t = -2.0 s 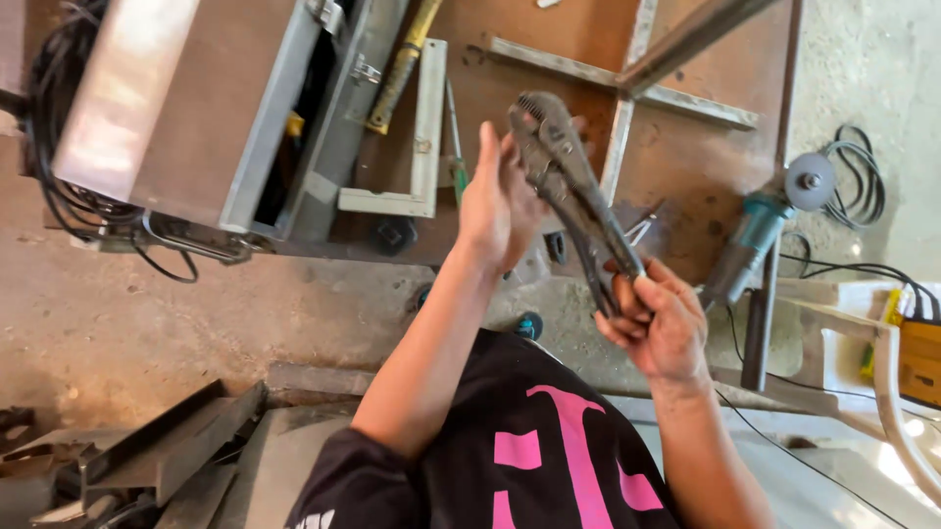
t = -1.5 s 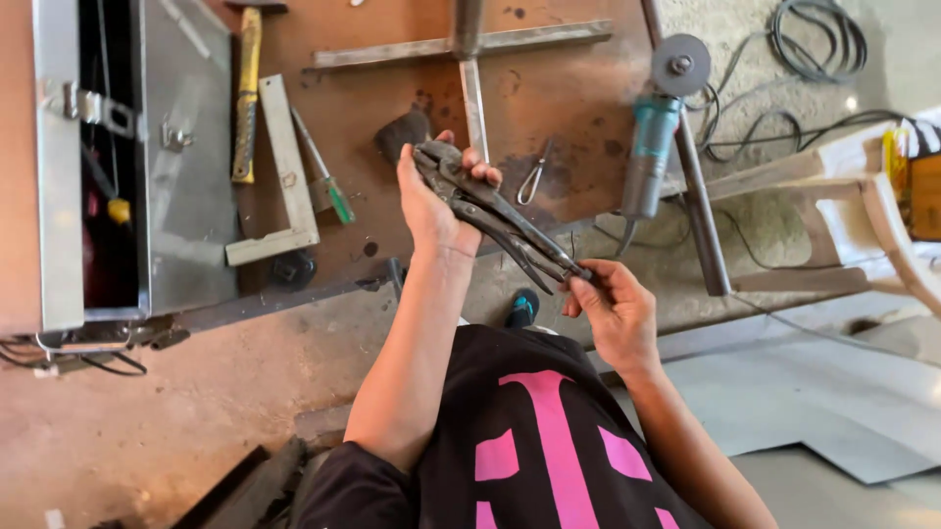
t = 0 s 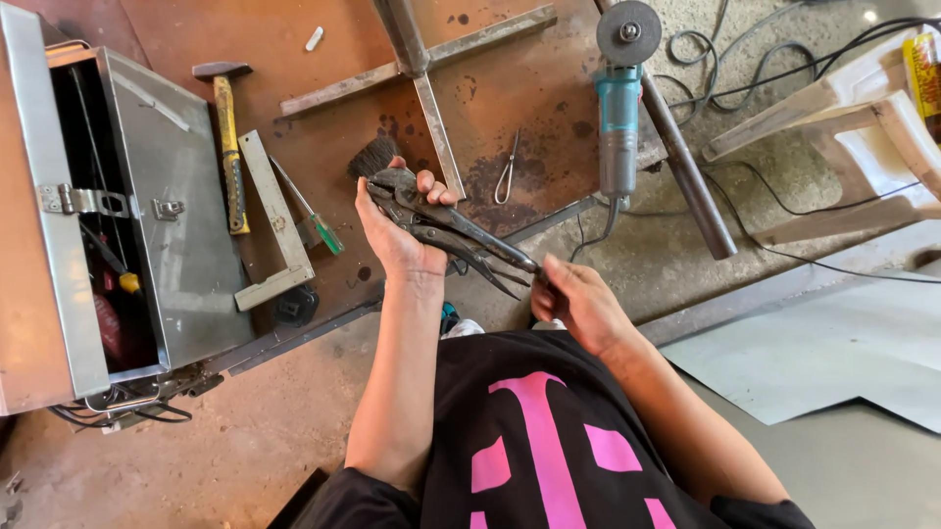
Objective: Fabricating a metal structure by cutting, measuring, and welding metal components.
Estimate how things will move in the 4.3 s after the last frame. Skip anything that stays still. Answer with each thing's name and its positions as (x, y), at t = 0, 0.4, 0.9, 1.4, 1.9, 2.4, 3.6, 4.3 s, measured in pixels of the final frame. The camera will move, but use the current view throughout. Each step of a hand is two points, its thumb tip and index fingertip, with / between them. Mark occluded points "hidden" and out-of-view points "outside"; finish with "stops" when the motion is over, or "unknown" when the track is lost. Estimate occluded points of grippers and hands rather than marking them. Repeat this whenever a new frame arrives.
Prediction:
locking pliers: (441, 225) (447, 229) (504, 225) (557, 194) (528, 215) (512, 221) (544, 239) (505, 223)
small metal strip with angled end: hidden hidden (405, 179) (405, 179) (413, 180) (429, 192) (489, 192) (456, 136)
notched triangular metal plate: hidden hidden (412, 241) (412, 241) (417, 227) (412, 223) (453, 221) (338, 208)
left hand: (362, 180)/(399, 165) (368, 180)/(406, 165) (461, 178)/(497, 171) (534, 266)/(536, 289) (429, 223)/(410, 230) (404, 240)/(396, 239) (442, 229)/(415, 241) (464, 240)/(469, 243)
right hand: (552, 263)/(548, 288) (546, 263)/(545, 286) (508, 279)/(517, 241) (543, 254)/(527, 213) (546, 268)/(540, 207) (547, 261)/(527, 204) (578, 267)/(549, 219) (502, 269)/(499, 259)

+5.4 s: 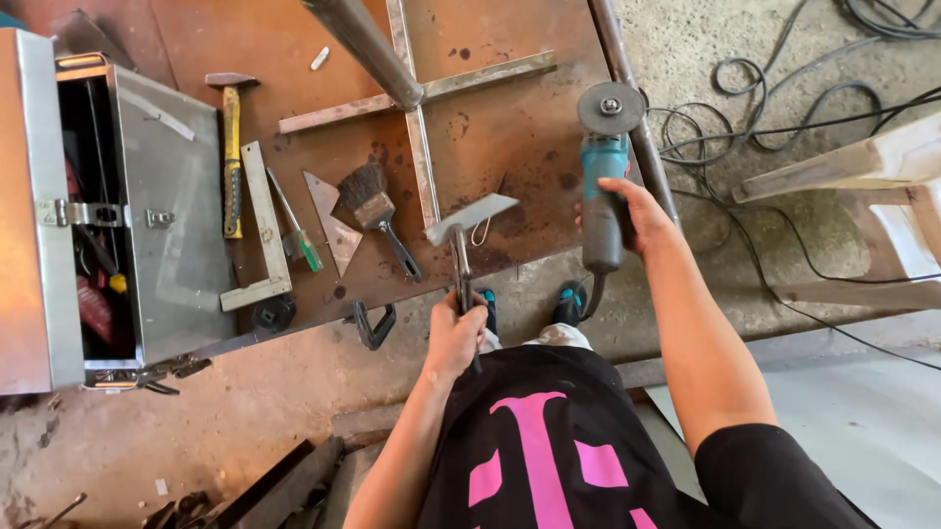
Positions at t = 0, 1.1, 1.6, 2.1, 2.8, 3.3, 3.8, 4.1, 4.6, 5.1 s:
locking pliers: (463, 282) (550, 297) (562, 294) (563, 298) (563, 295) (561, 297) (558, 294) (564, 304) (563, 288) (562, 288)
small metal strip with angled end: (470, 217) (562, 258) (567, 260) (572, 254) (567, 246) (563, 255) (563, 248) (565, 245) stops
teal angle grinder: (604, 179) (673, 317) (619, 323) (612, 304) (607, 290) (619, 319) (604, 297) (594, 249) (610, 240) (647, 316)
left hand: (484, 310)/(482, 310) (558, 317)/(542, 310) (584, 308)/(583, 301) (584, 311)/(582, 305) (578, 310)/(573, 302) (588, 318)/(591, 312) (595, 326)/(598, 311) (594, 321)/(592, 317) (576, 301)/(559, 306) (579, 307)/(567, 310)
right hand: (604, 184)/(590, 194) (663, 321)/(692, 295) (606, 363)/(662, 335) (599, 346)/(655, 325) (604, 334)/(658, 311) (606, 362)/(659, 347) (591, 352)/(643, 327) (585, 300)/(639, 279) (602, 284)/(658, 262) (628, 360)/(688, 343)

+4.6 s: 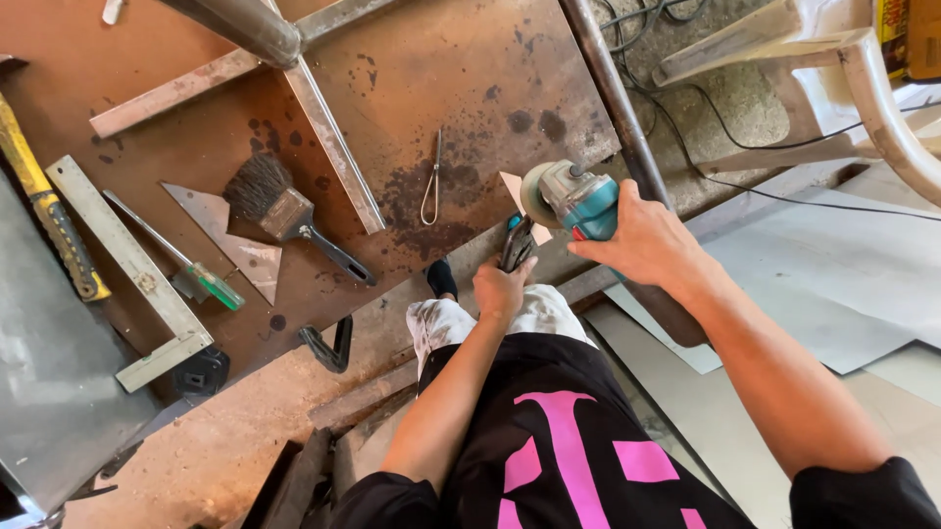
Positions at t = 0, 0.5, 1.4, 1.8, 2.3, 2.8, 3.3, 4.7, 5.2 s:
locking pliers: (516, 245) (517, 248) (466, 290) (461, 292) (449, 299) (423, 319) (440, 299) (533, 261) (539, 299)
small metal strip with angled end: (523, 206) (521, 205) (495, 225) (495, 221) (483, 228) (478, 226) (490, 210) (493, 185) (486, 236)
teal angle grinder: (594, 216) (648, 300) (556, 219) (549, 214) (561, 214) (691, 302) (795, 322) outside outside
left hand: (533, 259)/(515, 265) (539, 265)/(525, 269) (480, 271)/(472, 283) (477, 272)/(467, 287) (463, 284)/(456, 296) (426, 308)/(435, 322) (443, 295)/(445, 307) (536, 268)/(525, 273) (547, 298)/(540, 310)
right hand: (570, 248)/(625, 209) (614, 328)/(669, 294) (532, 254)/(579, 197) (525, 247)/(566, 190) (536, 242)/(578, 194) (691, 282)/(678, 264) (815, 307)/(772, 296) outside/(611, 10) outside

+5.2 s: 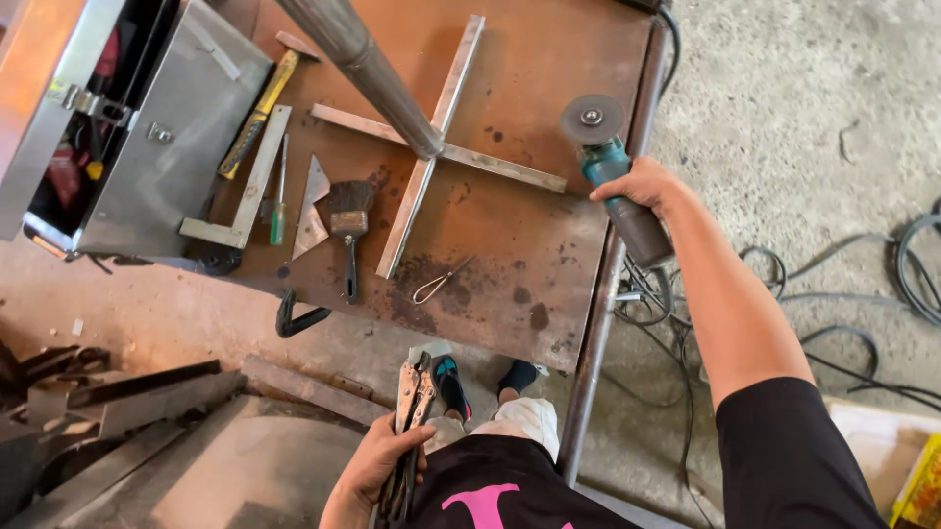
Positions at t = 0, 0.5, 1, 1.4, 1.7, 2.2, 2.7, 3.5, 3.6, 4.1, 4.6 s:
locking pliers: (407, 419) (429, 406) (463, 356) (458, 361) (414, 367) (179, 273) (101, 189) (138, 165) stops
small metal strip with angled end: (429, 351) (431, 344) (487, 286) (493, 294) (473, 262) stops
teal angle grinder: (616, 184) (608, 117) (596, 127) stops
black-handled paintbrush: (348, 223) (348, 223) (348, 223) (348, 223) (348, 223) (348, 223) (348, 223) (245, 188) (237, 189) (231, 180) (223, 169)
wire loop tool: (432, 287) (432, 287) (432, 287) (432, 287) (432, 287) (432, 287) (432, 280) (226, 182) stops
steel pole stand with cross base: (429, 145) (429, 145) (429, 145) (429, 145) (429, 145) (429, 145) (429, 145) (429, 145) (429, 145) (396, 136) (416, 137)
left hand: (429, 426)/(421, 429) (454, 398)/(459, 409) (482, 324)/(503, 348) (489, 330)/(507, 355) (462, 334)/(474, 362) (347, 293)/(344, 278) (241, 201)/(213, 190) (251, 212)/(226, 207) (254, 194)/(235, 189) outside outside
right hand: (596, 197)/(614, 185) (608, 144)/(636, 99) (489, 387)/(486, 402) (493, 381)/(493, 402) (490, 385)/(499, 422) (354, 342)/(378, 348) (439, 288)/(456, 301) (380, 254)/(399, 249) (419, 241)/(435, 237) (461, 208)/(473, 208) (491, 233)/(499, 227)

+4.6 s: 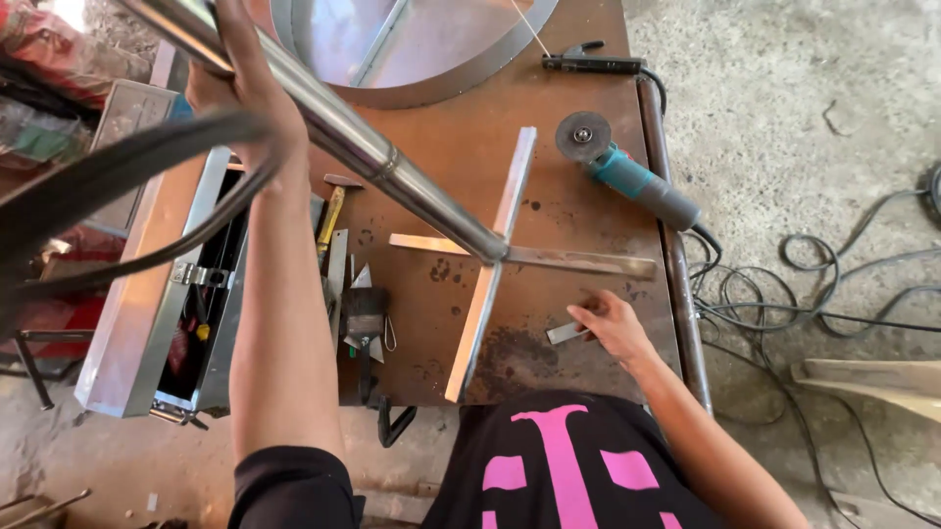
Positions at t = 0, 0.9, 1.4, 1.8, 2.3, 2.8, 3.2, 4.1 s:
small metal strip with angled end: (570, 331) (570, 331) (570, 331) (570, 331) (570, 331) (570, 331) (570, 331) (649, 357)
steel pole stand with cross base: (493, 248) (554, 266) (551, 259) (539, 253) (527, 254) (523, 271) (564, 277) (542, 265)
left hand: (227, 15)/(256, 58) (333, 63)/(349, 72) (399, 145)/(410, 156) (396, 173)/(400, 180) (448, 347)/(455, 314) (461, 339)/(455, 309) (426, 364)/(432, 338) (487, 333)/(489, 329)
right hand: (573, 310)/(575, 303) (560, 251)/(579, 241) (499, 200)/(515, 178) (526, 171)/(553, 159) (528, 165)/(554, 170) (562, 186)/(575, 186) (654, 348)/(659, 322) (658, 360)/(661, 355)

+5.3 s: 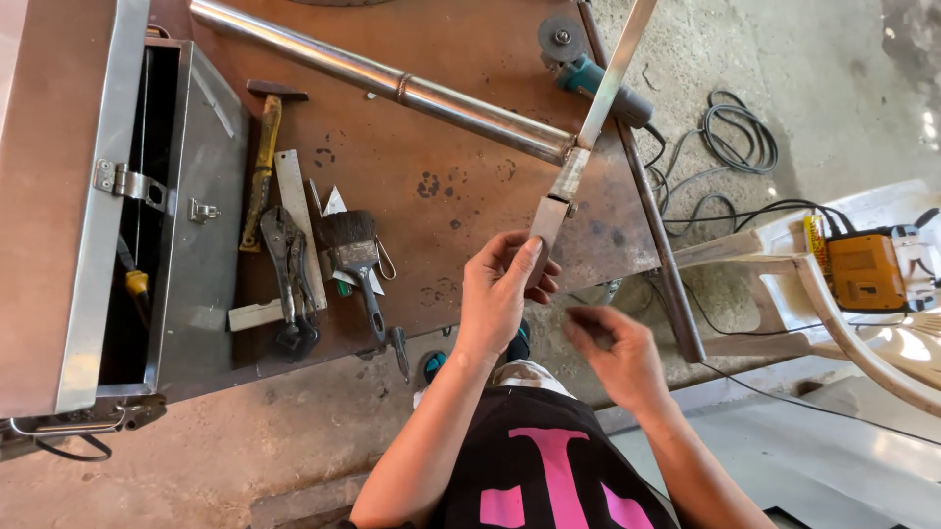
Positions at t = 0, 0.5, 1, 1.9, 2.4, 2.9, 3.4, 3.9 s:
small metal strip with angled end: (545, 235) (531, 237) (533, 221) (603, 214) (595, 215) (567, 218) (548, 196) (530, 194)
left hand: (533, 242)/(544, 244) (551, 241)/(549, 205) (549, 244)/(549, 214) (561, 247)/(537, 210) (541, 238)/(535, 212) (542, 242)/(549, 217) (546, 245)/(551, 222) (576, 235)/(546, 211)
right hand: (569, 330)/(569, 313) (584, 217)/(587, 196) (584, 221)/(585, 201) (577, 219)/(577, 201) (586, 221)/(589, 197) (578, 222)/(579, 206) stops

